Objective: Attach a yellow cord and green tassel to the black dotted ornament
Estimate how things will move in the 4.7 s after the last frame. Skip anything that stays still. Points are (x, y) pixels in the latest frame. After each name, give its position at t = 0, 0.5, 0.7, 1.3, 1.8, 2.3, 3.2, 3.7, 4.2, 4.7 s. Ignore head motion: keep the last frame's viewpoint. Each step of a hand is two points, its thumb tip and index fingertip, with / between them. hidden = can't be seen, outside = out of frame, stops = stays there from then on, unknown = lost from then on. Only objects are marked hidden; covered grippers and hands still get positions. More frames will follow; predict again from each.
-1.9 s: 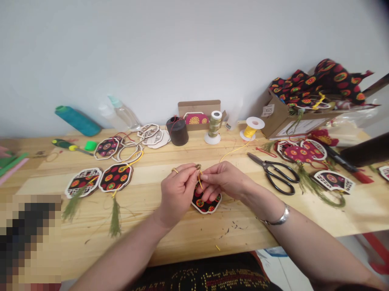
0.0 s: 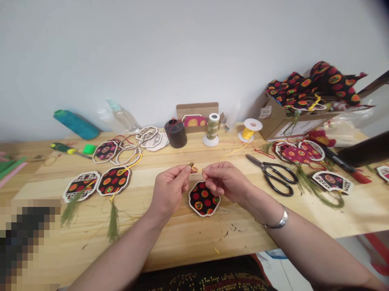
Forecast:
green tassel with yellow cord: (193, 167) (196, 168) (196, 168) (197, 169) (198, 171) (202, 174) (202, 173) (203, 173) (200, 171) (199, 170)
left hand: (192, 168)/(196, 170) (193, 170)/(197, 171) (193, 171)/(198, 171) (196, 174)/(200, 176) (197, 176)/(201, 178) (202, 180)/(206, 185) (201, 173)/(201, 186) (203, 175)/(205, 177) (201, 174)/(203, 175) (199, 173)/(201, 174)
right hand: (203, 171)/(205, 178) (201, 172)/(207, 186) (201, 172)/(208, 186) (201, 171)/(207, 183) (203, 171)/(207, 184) (204, 172)/(200, 175) (205, 169)/(207, 174) (205, 168)/(207, 174) (207, 161)/(205, 167) (200, 172)/(203, 170)

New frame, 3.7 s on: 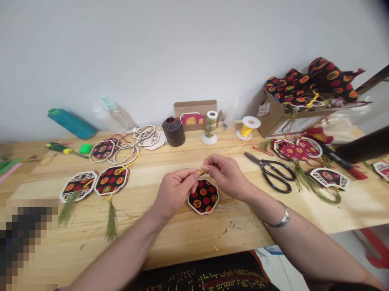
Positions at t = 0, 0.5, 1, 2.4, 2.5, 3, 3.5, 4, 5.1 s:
left hand: (201, 173)/(203, 176) (199, 172)/(201, 173) (197, 171)/(199, 173) (196, 169)/(197, 172) (196, 168)/(196, 172) (202, 174)/(204, 179) (204, 175)/(206, 178) (197, 170)/(199, 171) (196, 177)/(204, 171)
right hand: (203, 166)/(205, 172) (205, 159)/(203, 165) (198, 170)/(201, 168) (199, 169)/(198, 165) (198, 170)/(199, 166) (200, 167)/(202, 171) (200, 168)/(206, 175) (202, 170)/(195, 173) (198, 170)/(201, 173)

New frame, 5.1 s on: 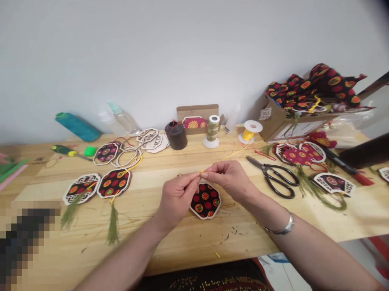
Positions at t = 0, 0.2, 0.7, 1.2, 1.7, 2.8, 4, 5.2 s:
right hand: (201, 175)/(203, 177) (200, 176)/(206, 177) (201, 176)/(203, 169) (202, 175)/(207, 171) (205, 167)/(206, 172) (202, 175)/(203, 174) (204, 172)/(203, 176) (205, 170)/(205, 175)

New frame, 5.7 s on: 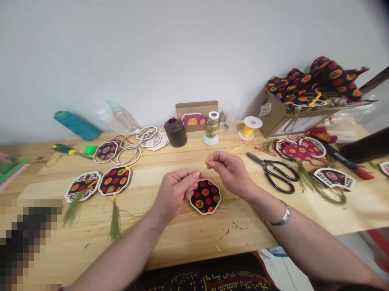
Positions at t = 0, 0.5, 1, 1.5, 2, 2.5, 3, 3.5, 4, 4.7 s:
green tassel with yellow cord: (201, 171) (200, 168) (202, 173) (204, 173) (202, 171) (203, 170) (212, 160) (203, 178) (202, 171) (202, 171)
left hand: (200, 174)/(204, 176) (198, 173)/(203, 176) (199, 172)/(204, 180) (203, 176)/(207, 181) (202, 174)/(205, 181) (203, 176)/(207, 182) (201, 176)/(203, 185) (188, 169)/(196, 161) (200, 177)/(204, 169) (203, 173)/(204, 182)
right hand: (209, 163)/(208, 167) (207, 157)/(204, 170) (202, 166)/(209, 171) (204, 167)/(212, 174) (206, 161)/(210, 172) (201, 169)/(204, 174) (223, 144)/(225, 152) (205, 170)/(208, 172) (201, 168)/(208, 177) (200, 169)/(207, 176)

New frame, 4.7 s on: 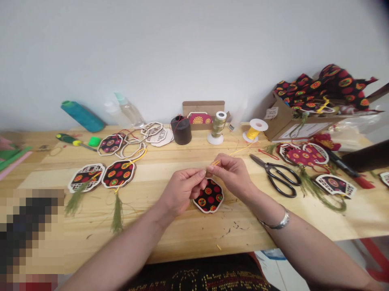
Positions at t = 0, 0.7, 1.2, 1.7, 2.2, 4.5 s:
left hand: (209, 172)/(209, 181) (206, 169)/(209, 176) (209, 173)/(211, 178) (204, 175)/(208, 165) (205, 173)/(208, 175) (201, 171)/(204, 184)
right hand: (206, 167)/(212, 174) (206, 167)/(212, 175) (207, 165)/(213, 173) (207, 164)/(216, 173) (216, 156)/(222, 165) unknown

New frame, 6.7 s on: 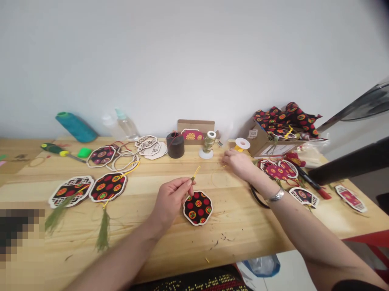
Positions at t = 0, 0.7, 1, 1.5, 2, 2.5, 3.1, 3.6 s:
green tassel with yellow cord: (192, 179) (192, 179) (192, 180) (190, 178) (190, 176) (200, 183) (198, 181) (196, 181)
thin green thread: (222, 159) (225, 139) (231, 116) (214, 150) (203, 173) (203, 182) (204, 183) (205, 176)
left hand: (192, 182)/(195, 189) (193, 182)/(195, 189) (192, 182)/(196, 187) (191, 179)/(193, 185) (194, 179)/(196, 180) (201, 185)/(204, 186) (200, 185)/(202, 185) (198, 183)/(200, 186)
right hand: (226, 161)/(225, 165) (240, 126)/(241, 131) (236, 100)/(241, 109) unknown

